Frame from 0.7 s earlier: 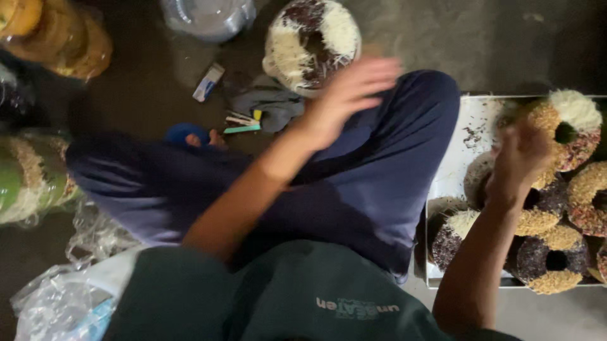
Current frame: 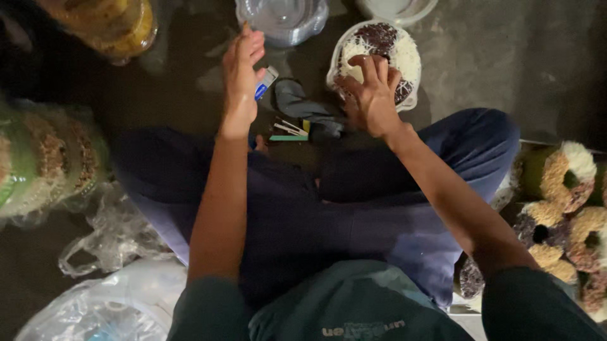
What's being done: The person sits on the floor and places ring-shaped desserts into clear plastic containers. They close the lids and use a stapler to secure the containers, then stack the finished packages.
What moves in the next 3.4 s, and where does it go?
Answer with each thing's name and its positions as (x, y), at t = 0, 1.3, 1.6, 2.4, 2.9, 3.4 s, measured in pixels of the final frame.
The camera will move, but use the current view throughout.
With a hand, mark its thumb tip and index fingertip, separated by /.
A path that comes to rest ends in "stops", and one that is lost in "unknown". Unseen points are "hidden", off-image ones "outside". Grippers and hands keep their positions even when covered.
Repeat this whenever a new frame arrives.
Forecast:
left hand: (245, 36)/(259, 35) (245, 39)/(260, 35) (244, 42)/(258, 38) (240, 45)/(254, 44) (250, 55)/(253, 54) (311, 81)/(299, 60)
right hand: (349, 97)/(337, 80) (364, 70)/(367, 69) (381, 88)/(380, 86) (361, 93)/(357, 95) (364, 80)/(360, 68) (420, 83)/(415, 83)

